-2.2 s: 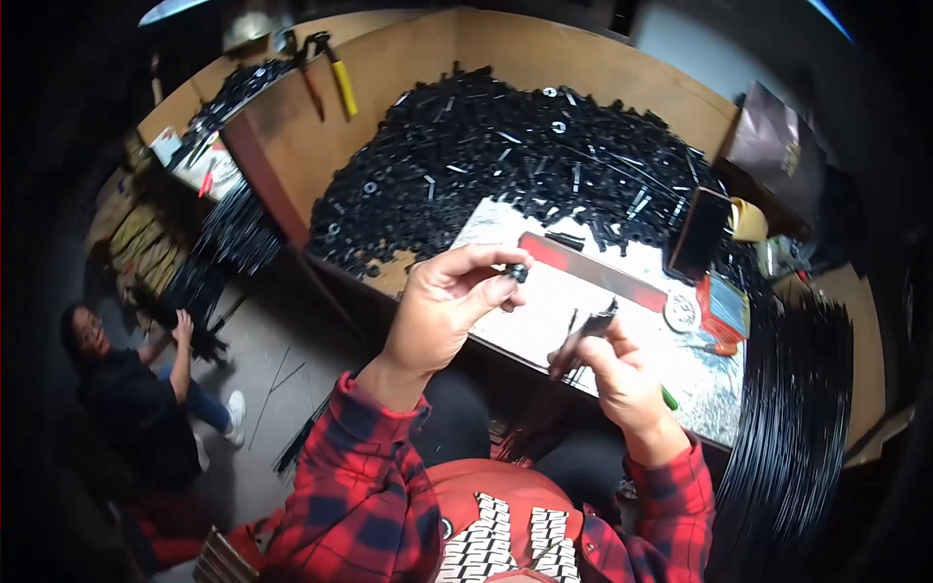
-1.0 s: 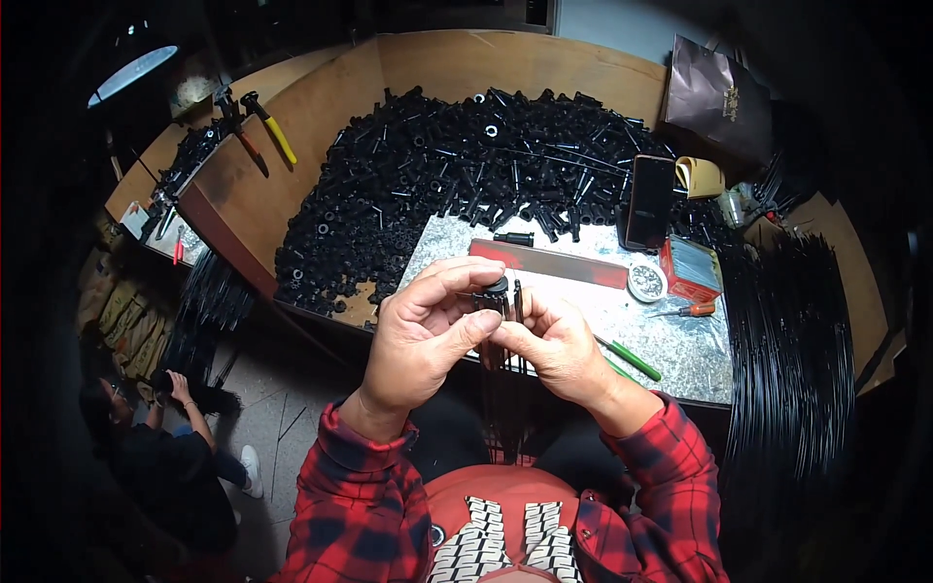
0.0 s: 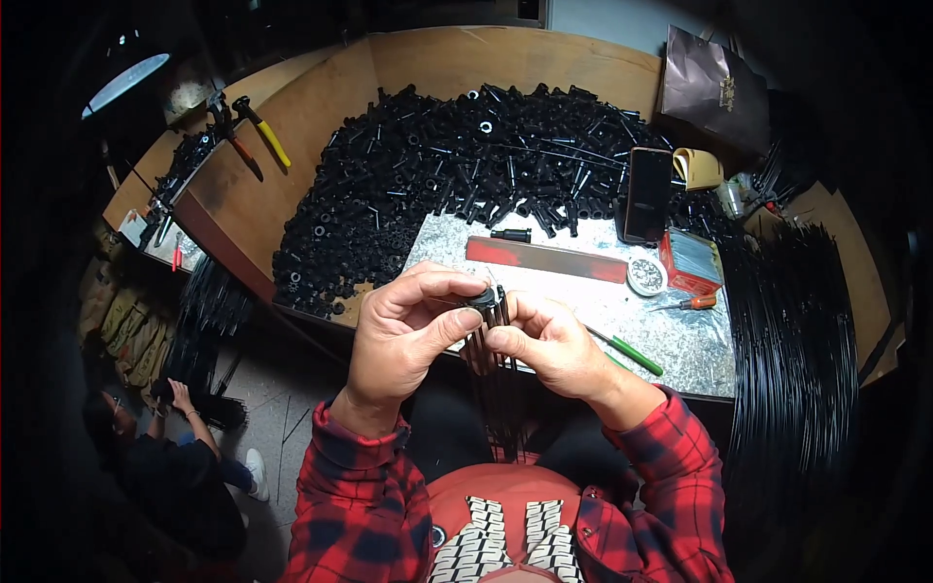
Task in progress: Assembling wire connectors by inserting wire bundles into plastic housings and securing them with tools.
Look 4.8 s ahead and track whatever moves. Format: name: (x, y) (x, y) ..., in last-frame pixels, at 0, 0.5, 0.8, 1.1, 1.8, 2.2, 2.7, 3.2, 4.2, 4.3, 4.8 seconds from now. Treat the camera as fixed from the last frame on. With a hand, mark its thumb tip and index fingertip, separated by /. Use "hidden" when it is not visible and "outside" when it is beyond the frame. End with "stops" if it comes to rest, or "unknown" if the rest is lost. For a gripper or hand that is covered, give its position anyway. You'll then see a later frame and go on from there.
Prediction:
black plastic connector housing: (481, 297) (473, 314) (473, 316) (476, 317) (531, 359) (528, 257) (482, 308) (469, 314) (466, 327) (468, 330) (421, 347)
bundle of black wire rods: (497, 379) (486, 388) (481, 394) (481, 392) (478, 424) hidden hidden hidden hidden hidden hidden
green-handled pincers: (622, 350) (622, 350) (622, 350) (622, 350) (622, 350) (622, 350) (622, 350) (622, 350) (622, 350) (622, 350) (585, 330)
left hand: (476, 319)/(480, 286) (461, 328)/(463, 305) (455, 333)/(459, 307) (448, 338)/(469, 293) (497, 387)/(525, 343) (512, 293)/(489, 256) (466, 331)/(457, 306) (458, 330)/(448, 311) (470, 335)/(446, 315) (471, 339)/(444, 316) (450, 346)/(437, 339)
right hand: (494, 331)/(487, 335) (486, 346)/(461, 339) (481, 351)/(456, 341) (484, 357)/(459, 344) (507, 389)/(489, 328) (540, 296)/(537, 291) (489, 339)/(485, 328) (478, 339)/(477, 332) (477, 358)/(474, 344) (482, 358)/(480, 349) (612, 341)/(624, 328)

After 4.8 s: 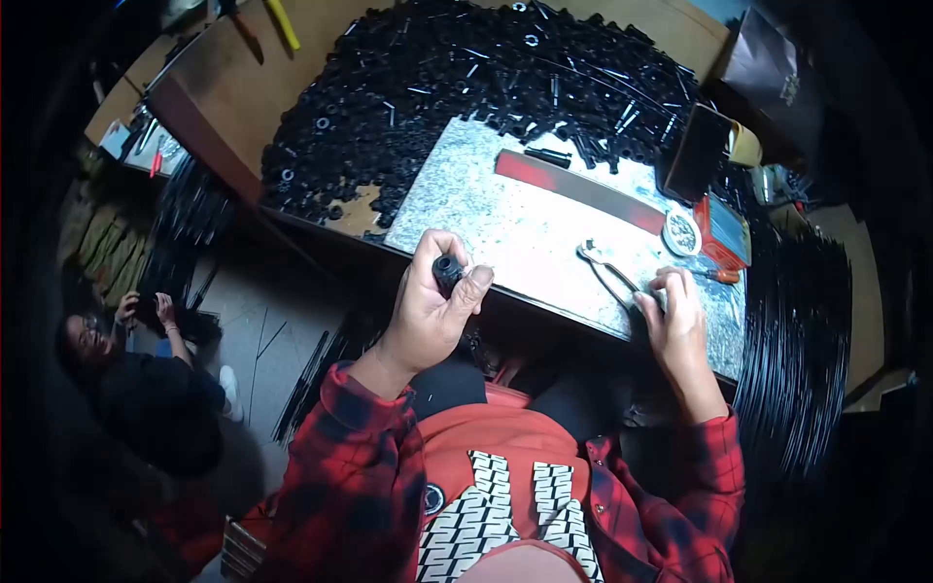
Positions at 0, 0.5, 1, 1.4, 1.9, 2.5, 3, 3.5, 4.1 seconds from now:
black plastic connector housing: (446, 270) (482, 297) (476, 315) (469, 323) (470, 320) (477, 314) (478, 308) (485, 312) (482, 318)
green-handled pincers: (618, 278) (619, 280) (641, 262) (605, 289) (613, 279) (587, 295) (576, 318) (584, 325) (589, 307)
left hand: (482, 274)/(467, 262) (511, 299)/(494, 296) (510, 318)/(496, 313) (500, 320)/(486, 318) (509, 323)/(488, 317) (533, 361)/(489, 287) (548, 338)/(504, 295) (541, 351)/(501, 294) (529, 363)/(493, 306)
right hand: (644, 297)/(661, 286) (638, 312)/(660, 300) (652, 306)/(663, 308) (638, 335)/(659, 325) (643, 323)/(661, 313) (634, 305)/(644, 277) (631, 328)/(642, 326) (634, 337)/(643, 321) (639, 319)/(649, 296)

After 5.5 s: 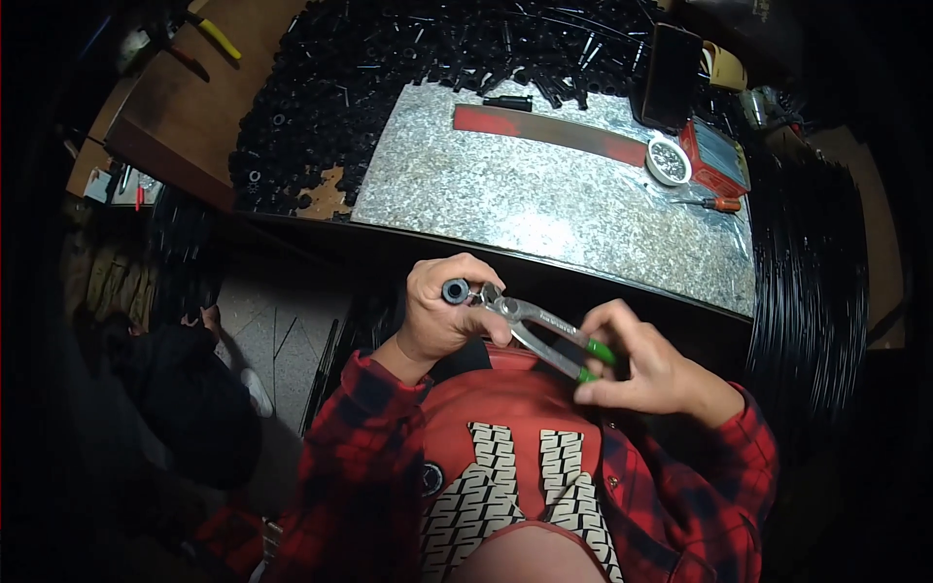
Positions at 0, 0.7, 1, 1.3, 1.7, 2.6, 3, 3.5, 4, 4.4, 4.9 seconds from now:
black plastic connector housing: (455, 291) (452, 284) (471, 287) (468, 289) (463, 277) (437, 283) (435, 283) (431, 281) (427, 285) (432, 287) (437, 292)
green-handled pincers: (539, 331) (545, 336) (552, 308) (546, 310) (544, 297) (675, 48) (668, 42) (653, 42) (673, 41) (662, 114) (622, 143)
left hand: (508, 358)/(497, 286) (492, 361)/(502, 287) (526, 354)/(514, 282) (522, 354)/(510, 274) (520, 315)/(499, 245) (492, 303)/(463, 249) (484, 293)/(459, 247) (480, 292)/(456, 246) (476, 297)/(453, 248) (479, 303)/(456, 250) (486, 313)/(461, 252)
right hand: (591, 398)/(593, 346) (594, 355)/(594, 366) (607, 345)/(590, 289) (607, 347)/(569, 308) (576, 317)/(583, 304) (656, 78)/(696, 77) (647, 73)/(688, 77) (646, 71)/(681, 76) (663, 69)/(698, 80) (686, 148)/(686, 146) (662, 163)/(661, 164)

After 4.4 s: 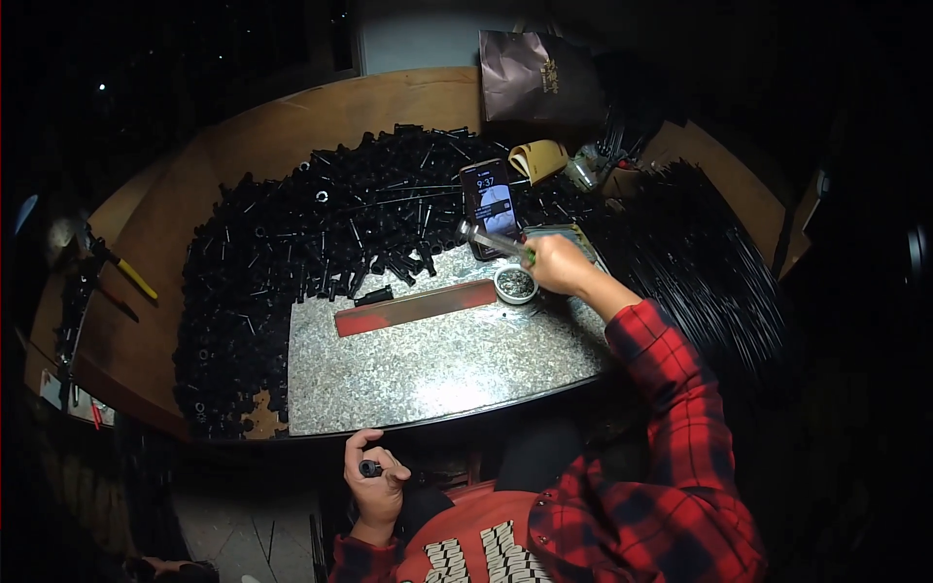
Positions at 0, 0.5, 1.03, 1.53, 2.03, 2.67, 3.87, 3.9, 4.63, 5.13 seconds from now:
black plastic connector housing: (370, 468) (375, 471) (375, 470) (379, 469) (389, 462) (395, 472) (353, 472) (349, 469) (375, 470) (372, 466)
green-handled pincers: (499, 243) (479, 283) (481, 263) (486, 255) (448, 413) (462, 429) (414, 435) (417, 440) (435, 454) (433, 456)
left hand: (408, 468)/(378, 434) (415, 473)/(382, 434) (419, 468)/(381, 433) (426, 470)/(384, 432) (450, 468)/(390, 422) (452, 479)/(395, 428) (409, 489)/(356, 429) (404, 488)/(352, 429) (436, 470)/(372, 430) (436, 473)/(367, 426)
right hand: (529, 260)/(529, 257) (517, 282)/(517, 282) (517, 277)/(516, 269) (520, 272)/(515, 266) (421, 451)/(421, 446) (416, 469)/(412, 466) (445, 470)/(430, 442) (454, 466)/(433, 436) (487, 437)/(435, 421) (488, 444)/(437, 422)

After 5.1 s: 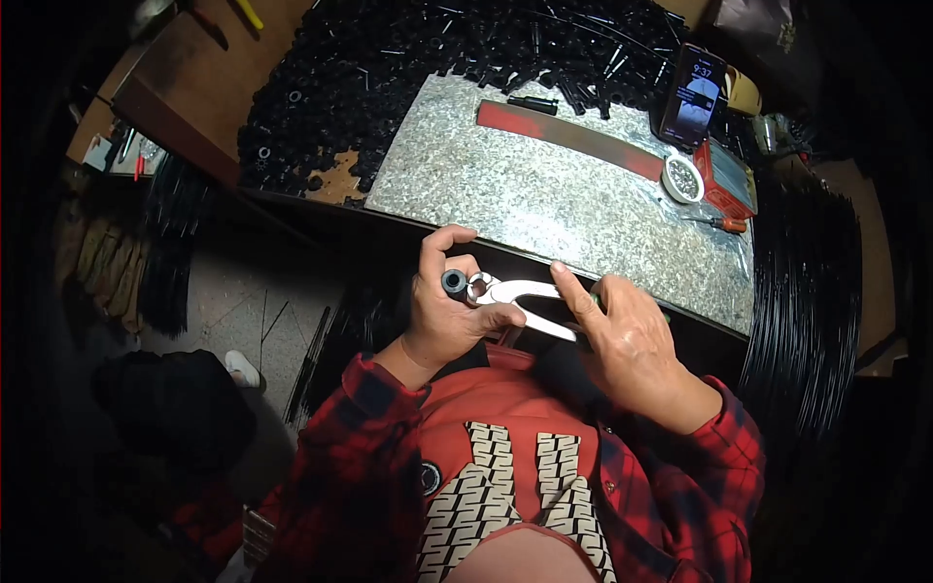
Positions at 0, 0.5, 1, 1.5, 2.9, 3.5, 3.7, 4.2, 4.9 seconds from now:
black plastic connector housing: (453, 281) (457, 292) (353, 256) hidden hidden hidden hidden hidden hidden
green-handled pincers: (531, 303) (536, 318) (596, 270) (665, 259) stops
bundle of black wire rods: hidden hidden hidden hidden (801, 236) (834, 74) (733, 21) (502, 23) (358, 72)
left hand: (527, 325)/(468, 232) (524, 313)/(487, 250) (316, 258)/(365, 210) (80, 334)/(116, 284) (392, 278)/(383, 253) (548, 251)/(545, 163) (641, 230)/(602, 63) (567, 101)/(541, 55) (319, 7)/(326, 4)
right hand: (589, 322)/(561, 266) (592, 345)/(560, 293) (609, 319)/(615, 256) (744, 280)/(763, 291) (800, 281)/(820, 264) (829, 202)/(862, 149) (773, 200)/(813, 119) (644, 193)/(662, 58) (758, 280)/(737, 290)

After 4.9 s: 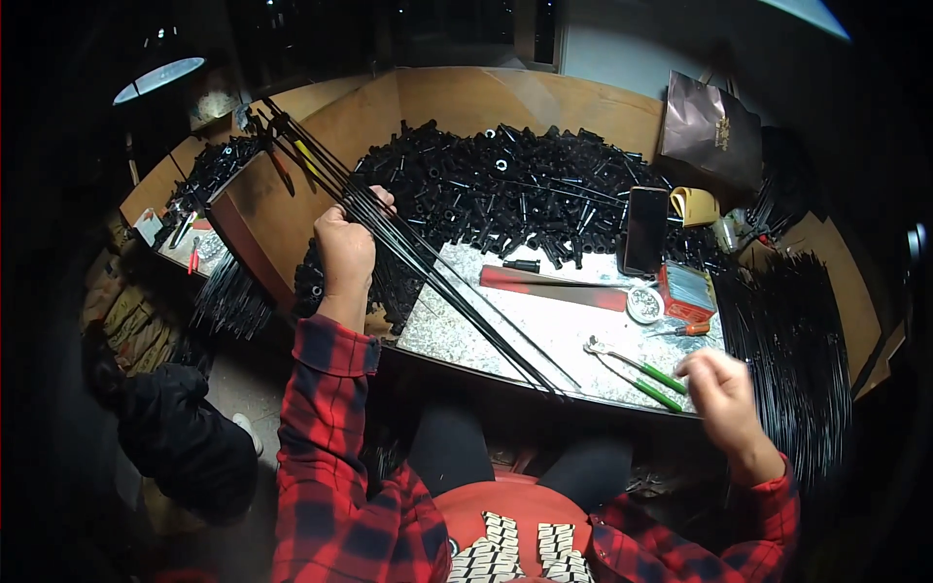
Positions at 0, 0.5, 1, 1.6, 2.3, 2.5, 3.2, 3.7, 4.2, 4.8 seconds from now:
bundle of black wire rods: (401, 245) (444, 239) (550, 223) (536, 334) (552, 330) (554, 329) (544, 324) (551, 333) stops
thin silver tie wire: hidden hidden hidden hidden hidden hidden (662, 253) (576, 279) stops
left hand: (376, 192)/(380, 188) (447, 201)/(445, 189) (573, 196)/(583, 185) (532, 430)/(562, 374) (546, 416)/(561, 348) (553, 409)/(564, 345) (535, 411)/(549, 341) (550, 415)/(553, 340) (547, 401)/(554, 340) (532, 385)/(561, 345)
right hand: (691, 359)/(680, 373) (753, 309)/(766, 285) (562, 392)/(547, 400) (533, 429)/(530, 422) (659, 333)/(652, 334) (696, 287)/(697, 282) (679, 278)/(676, 272) (598, 286)/(595, 283) stops

